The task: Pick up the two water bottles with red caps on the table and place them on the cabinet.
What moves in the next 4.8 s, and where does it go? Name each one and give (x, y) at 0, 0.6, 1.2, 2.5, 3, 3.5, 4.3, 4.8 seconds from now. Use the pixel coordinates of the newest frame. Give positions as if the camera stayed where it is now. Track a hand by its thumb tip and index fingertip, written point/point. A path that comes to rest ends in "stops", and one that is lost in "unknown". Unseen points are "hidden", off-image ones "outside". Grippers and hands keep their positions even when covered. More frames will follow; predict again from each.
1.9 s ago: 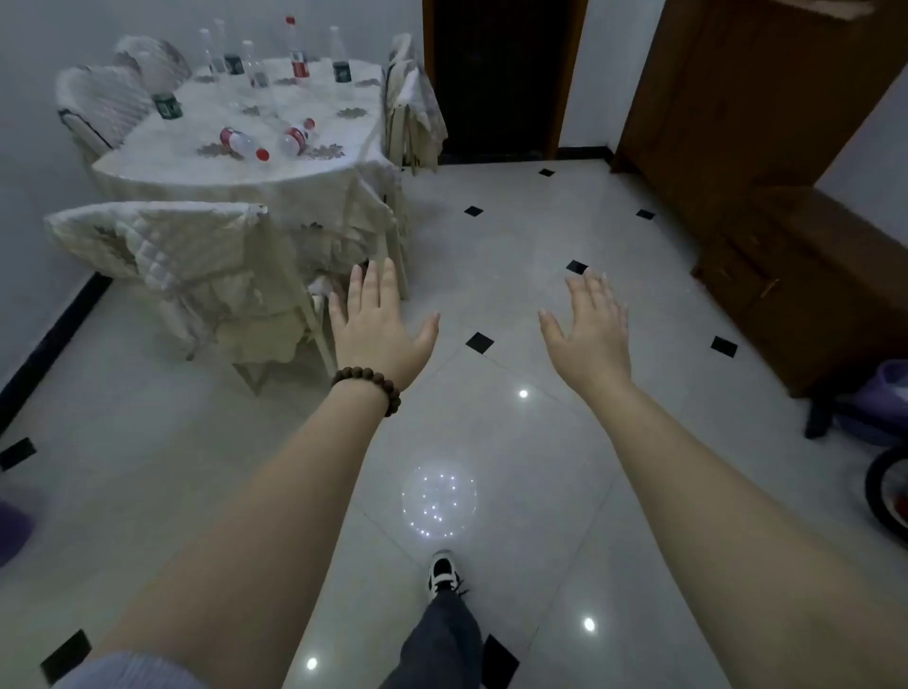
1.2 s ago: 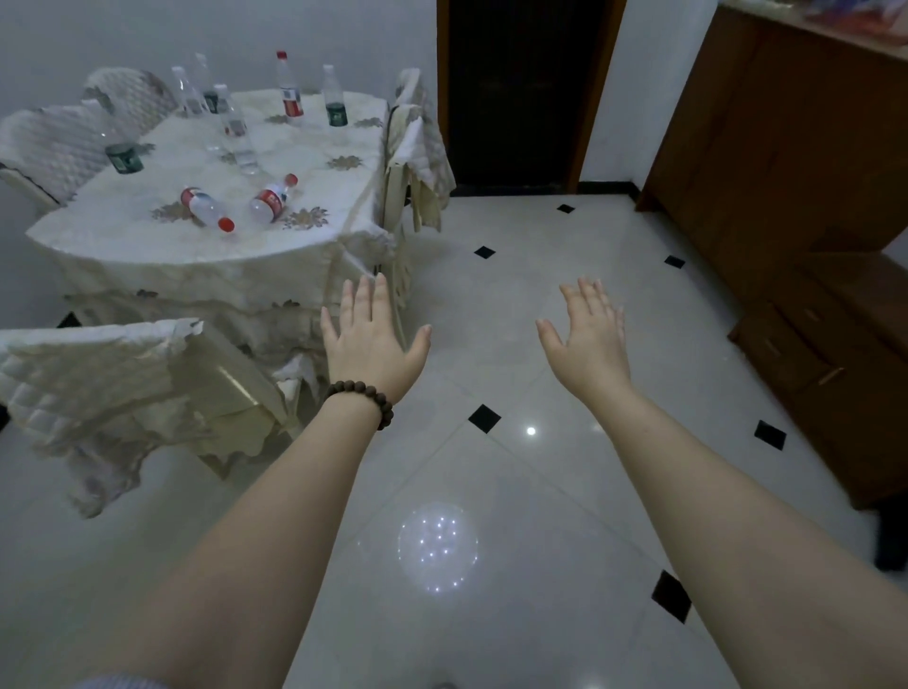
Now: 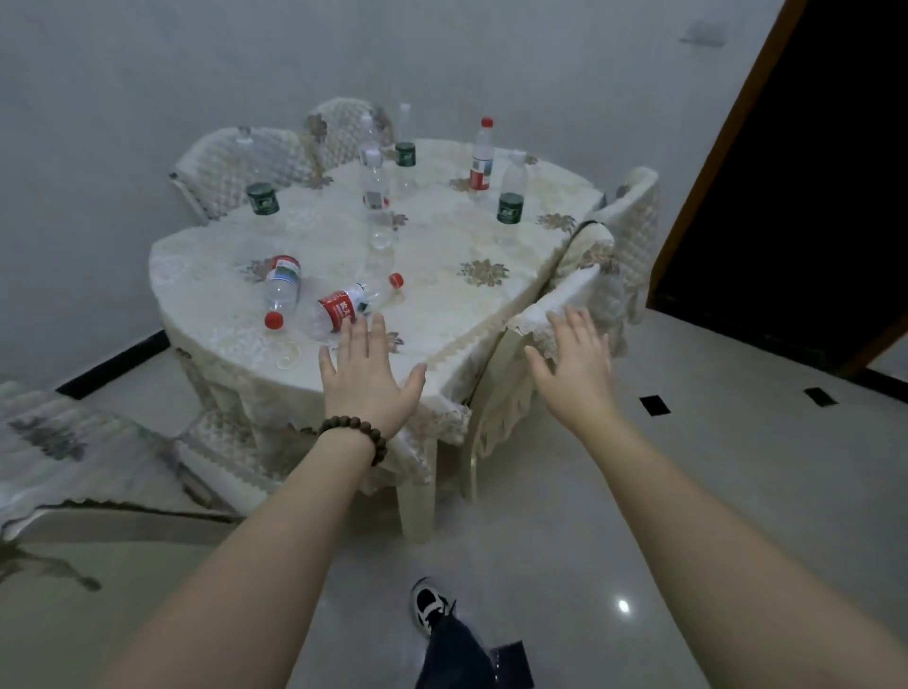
red-capped water bottle with red label: (349, 304) (349, 304) (349, 304) (377, 273) (361, 271) (363, 276) (343, 223) (215, 318)
red-capped water bottle with red label: (281, 290) (281, 290) (281, 290) (300, 291) (313, 308) (311, 316) (278, 275) (172, 417)
left hand: (419, 356)/(372, 308) (335, 264)/(290, 241) (298, 296)/(251, 285) (300, 293)/(277, 274) (310, 287)/(266, 282) (324, 289)/(287, 312) (308, 261)/(263, 267) (216, 383)/(168, 408)
right hand: (531, 343)/(553, 309) (420, 234)/(425, 214) (344, 305)/(325, 275) (366, 280)/(372, 248) (363, 276)/(361, 259) (363, 281)/(369, 267) (348, 235)/(348, 222) (239, 336)/(219, 316)

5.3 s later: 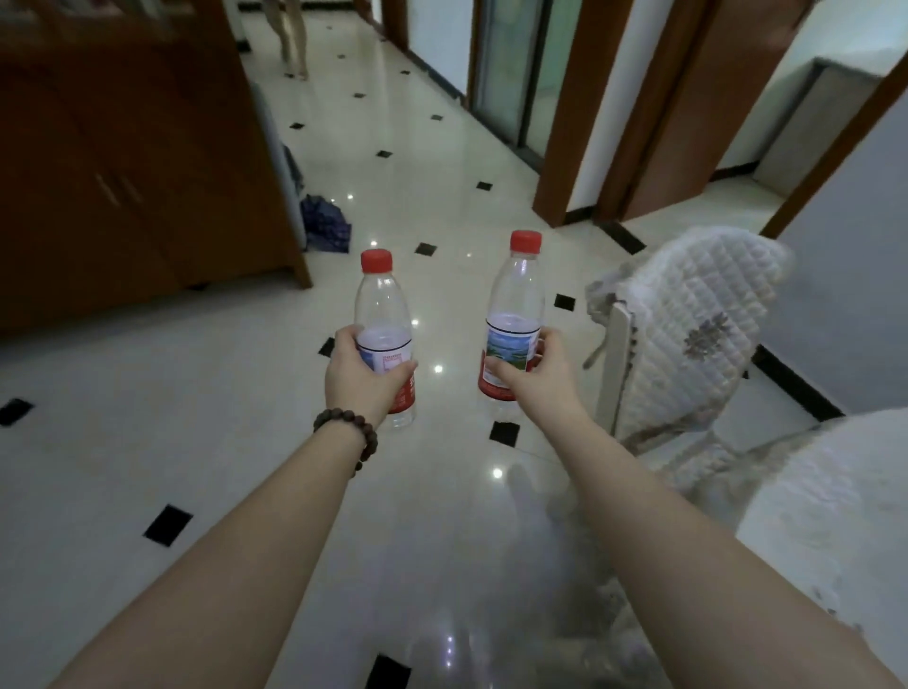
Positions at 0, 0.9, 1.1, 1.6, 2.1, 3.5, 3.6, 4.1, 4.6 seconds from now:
red-capped water bottle with red label: (512, 327) outside outside outside outside outside outside outside outside
red-capped water bottle with red label: (384, 338) outside outside outside outside outside outside outside outside
left hand: (414, 360)/(370, 330) outside outside outside outside outside outside outside outside
right hand: (488, 361)/(520, 335) outside outside outside outside outside outside outside outside

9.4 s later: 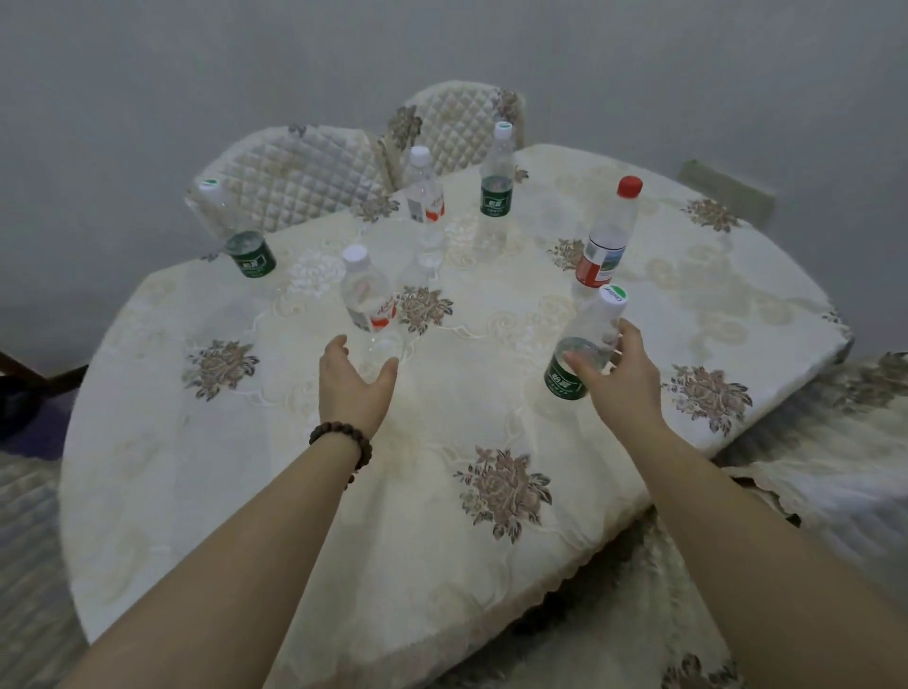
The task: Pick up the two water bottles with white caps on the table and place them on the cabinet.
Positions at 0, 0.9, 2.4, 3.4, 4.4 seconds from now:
white-capped clear bottle with red and white label: (370, 304) (424, 281) hidden hidden hidden
white-capped water bottle with green label: (582, 354) (607, 368) hidden hidden hidden
left hand: (392, 355)/(344, 335) (441, 299)/(413, 274) unknown
right hand: (567, 352)/(608, 318) (584, 362)/(649, 332) unknown

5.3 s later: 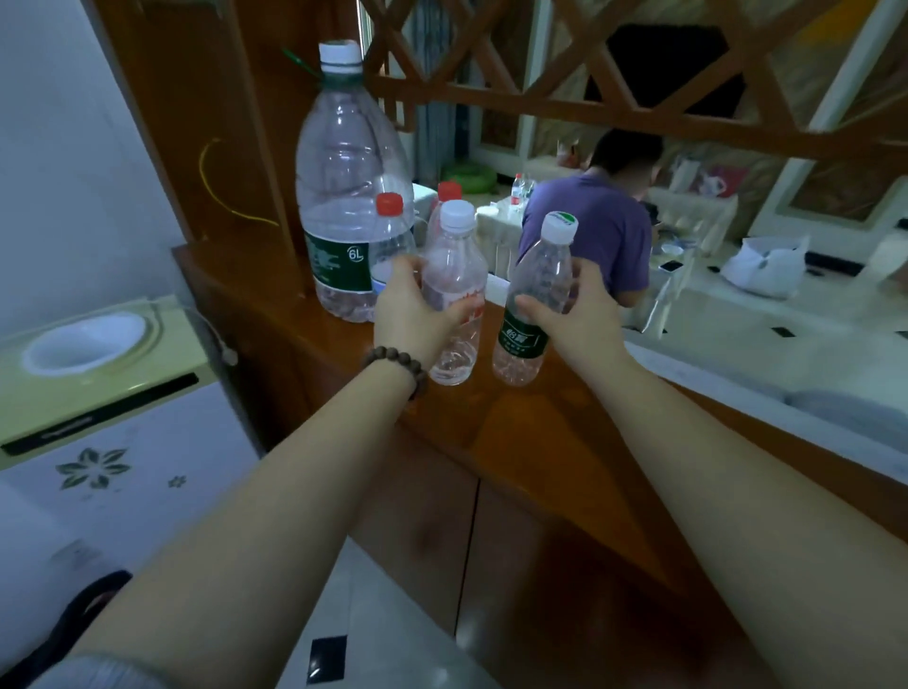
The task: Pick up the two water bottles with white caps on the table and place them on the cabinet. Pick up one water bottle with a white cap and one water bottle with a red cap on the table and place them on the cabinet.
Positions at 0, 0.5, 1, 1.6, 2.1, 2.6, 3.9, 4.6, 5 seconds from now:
white-capped clear bottle with red and white label: (454, 294) (457, 283) (458, 281) (449, 322) (449, 322) hidden hidden hidden hidden
white-capped water bottle with green label: (535, 301) (508, 275) (511, 275) (523, 288) hidden hidden hidden hidden hidden
left hand: (483, 298)/(431, 264) (480, 283)/(437, 258) (484, 280)/(445, 259) (401, 395)/(344, 365) outside unknown
right hand: (519, 296)/(560, 261) (495, 273)/(523, 246) (492, 277)/(526, 244) (458, 393)/(478, 339) outside unknown

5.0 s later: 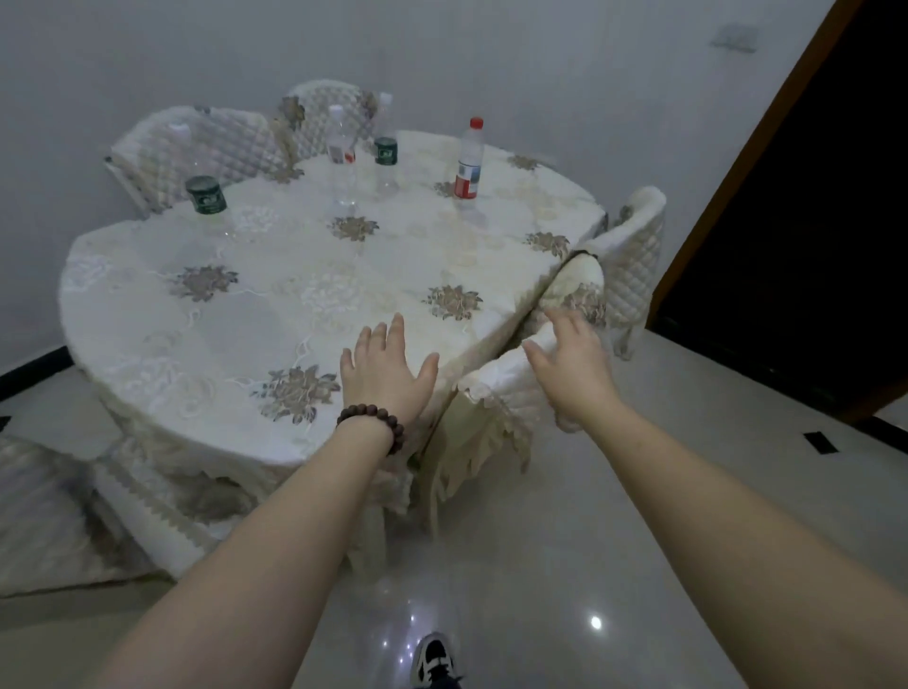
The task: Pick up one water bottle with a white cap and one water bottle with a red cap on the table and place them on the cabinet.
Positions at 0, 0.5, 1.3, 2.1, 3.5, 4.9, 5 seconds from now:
white-capped clear bottle with red and white label: (342, 155) (342, 155) (342, 155) (341, 148) (324, 240) hidden hidden
red-capped water bottle with red label: (470, 165) (470, 165) (470, 165) (443, 158) (365, 244) outside hidden
left hand: (432, 351)/(395, 312) (451, 244)/(419, 222) (443, 175)/(413, 166) (363, 152)/(316, 143) (348, 224)/(305, 238) unknown
right hand: (529, 336)/(551, 307) (524, 230)/(534, 215) (481, 162)/(494, 147) (436, 150)/(444, 130) (377, 232)/(345, 205) unknown

